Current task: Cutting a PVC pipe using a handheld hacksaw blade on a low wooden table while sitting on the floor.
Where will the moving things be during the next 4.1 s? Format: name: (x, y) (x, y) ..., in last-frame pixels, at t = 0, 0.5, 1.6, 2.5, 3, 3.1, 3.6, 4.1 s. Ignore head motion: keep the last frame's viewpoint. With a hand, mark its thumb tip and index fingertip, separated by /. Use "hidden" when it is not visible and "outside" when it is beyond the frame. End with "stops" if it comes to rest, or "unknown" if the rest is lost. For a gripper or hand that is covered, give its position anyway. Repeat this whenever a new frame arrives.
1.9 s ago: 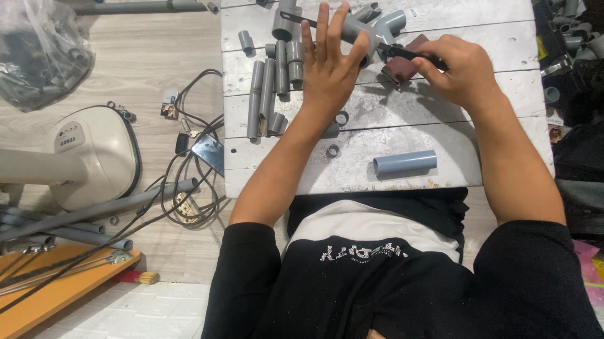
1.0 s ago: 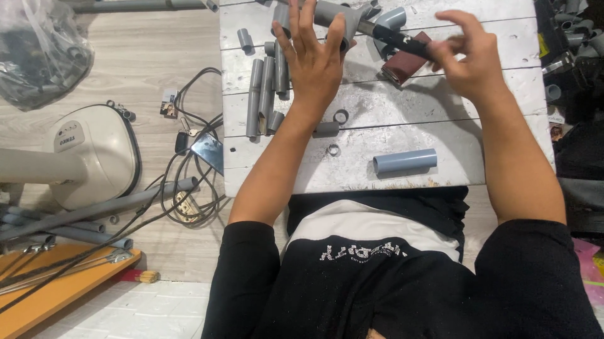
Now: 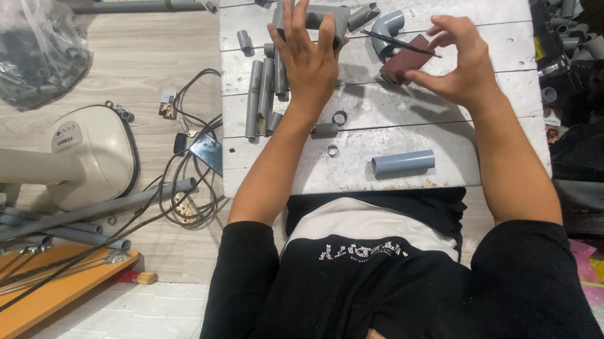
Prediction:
right hand: (408, 74)/(432, 18) (435, 46)/(445, 11) (417, 58)/(425, 35) (447, 35)/(452, 9) (434, 40)/(448, 9) (422, 56)/(451, 7) (438, 38)/(452, 9) (439, 37)/(442, 25)

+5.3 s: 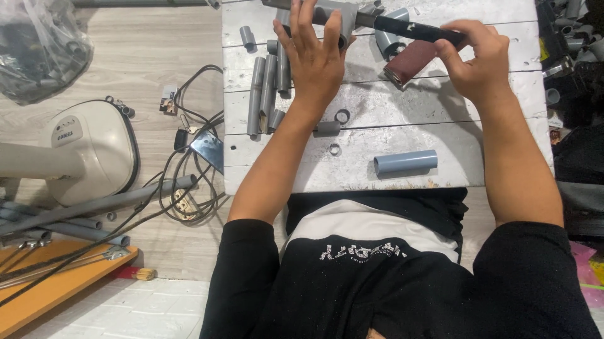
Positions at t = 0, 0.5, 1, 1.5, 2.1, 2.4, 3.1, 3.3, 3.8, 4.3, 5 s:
right hand: (436, 44)/(444, 26) (435, 46)/(450, 18) (426, 54)/(458, 11) (433, 46)/(457, 11) (442, 36)/(452, 9) (433, 49)/(456, 7) (462, 24)/outside (446, 43)/outside (443, 36)/(458, 3) (447, 46)/(443, 26) (459, 28)/(462, 7)

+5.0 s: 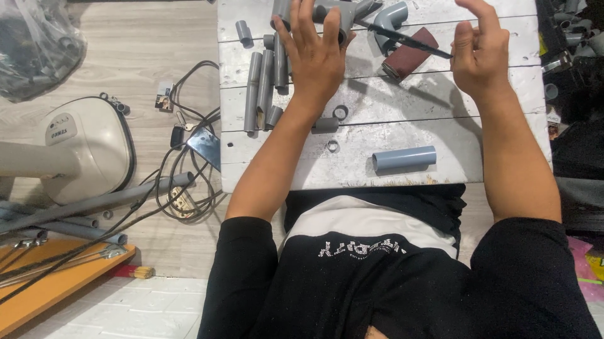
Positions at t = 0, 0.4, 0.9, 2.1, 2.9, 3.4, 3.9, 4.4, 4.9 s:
right hand: (458, 22)/(462, 0) (447, 32)/(452, 8) (428, 44)/(441, 18) (433, 41)/(447, 8) (429, 46)/(434, 11) (470, 15)/outside (431, 45)/(436, 15) (426, 50)/(445, 5) (438, 44)/outside

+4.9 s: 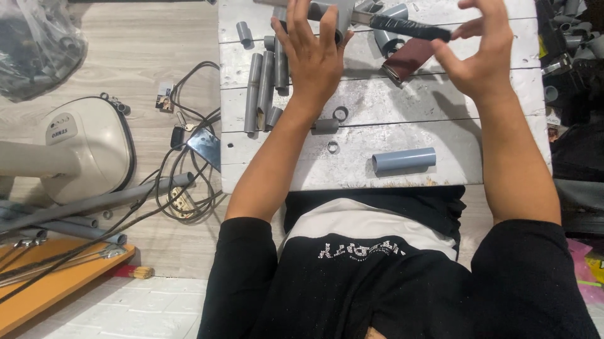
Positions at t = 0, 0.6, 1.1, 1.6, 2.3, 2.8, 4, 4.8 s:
right hand: (439, 44)/outside (477, 15)/outside (439, 44)/(449, 5) (432, 48)/(446, 7) (435, 47)/outside (427, 52)/outside (472, 15)/outside (430, 51)/(451, 3)

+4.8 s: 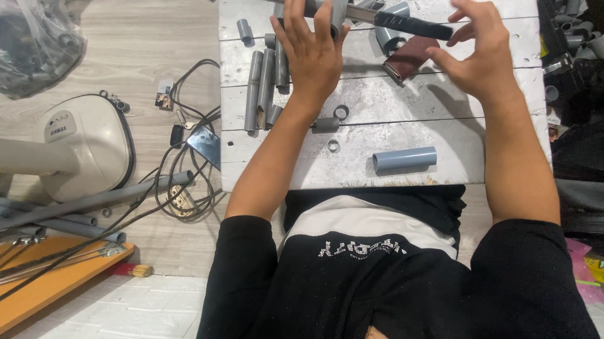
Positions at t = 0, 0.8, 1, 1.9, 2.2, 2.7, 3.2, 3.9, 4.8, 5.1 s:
grey PVC pipe piece: (326, 8) (328, 9) (326, 9) (323, 8) (323, 8) (323, 8) (324, 7) (333, 10) (343, 15) (343, 14)
hacksaw blade with black taped handle: (360, 14) (364, 24) (362, 22) (360, 16) (359, 16) (361, 13) (363, 14) (366, 20) (371, 27) (371, 26)
left hand: (348, 23)/(329, 2) (349, 24)/(330, 3) (349, 24)/(330, 3) (347, 22)/(327, 4) (347, 22)/(327, 3) (345, 23)/(328, 4) (347, 23)/(328, 7) (352, 26)/(338, 10) (359, 32)/(348, 12) (359, 30)/(346, 12)
right hand: (431, 49)/(452, 0) (450, 26)/(461, 4) (427, 57)/(445, 12) (446, 31)/(452, 7) (434, 53)/(434, 18) (434, 48)/(446, 7) (445, 39)/(441, 11) (434, 44)/(434, 20) (421, 60)/(420, 45) (420, 61)/(419, 48)

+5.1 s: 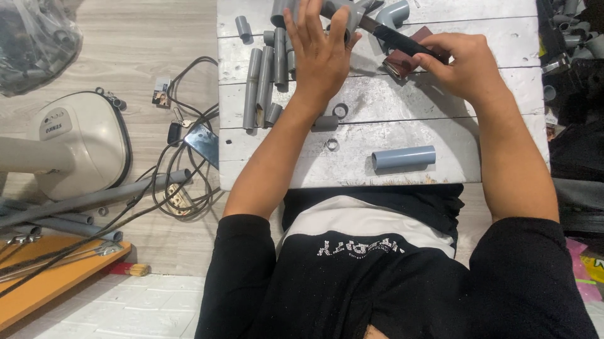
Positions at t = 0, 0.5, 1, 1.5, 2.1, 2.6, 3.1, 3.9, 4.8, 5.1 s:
grey PVC pipe piece: (342, 12) (323, 8) (318, 10) (320, 15) (330, 19) (370, 24) (357, 15) (310, 1) (298, 4) (300, 1)
hacksaw blade with black taped handle: (370, 24) (372, 22) (406, 11) (425, 5) (405, 14) (379, 28) (376, 24) (417, 5) outside outside
left hand: (358, 28)/(345, 10) (345, 21)/(330, 0) (343, 18)/outside (346, 20)/(320, 11) (357, 25)/(332, 14) (388, 48)/(377, 30) (373, 31)/(361, 13) (322, 8)/outside (312, 8)/outside (311, 7)/outside
right hand: (418, 60)/(418, 47) (432, 51)/(437, 35) (470, 12)/outside outside (479, 6)/outside (421, 54)/(422, 36) (422, 51)/(423, 41) (463, 18)/(467, 13) (481, 1)/outside outside

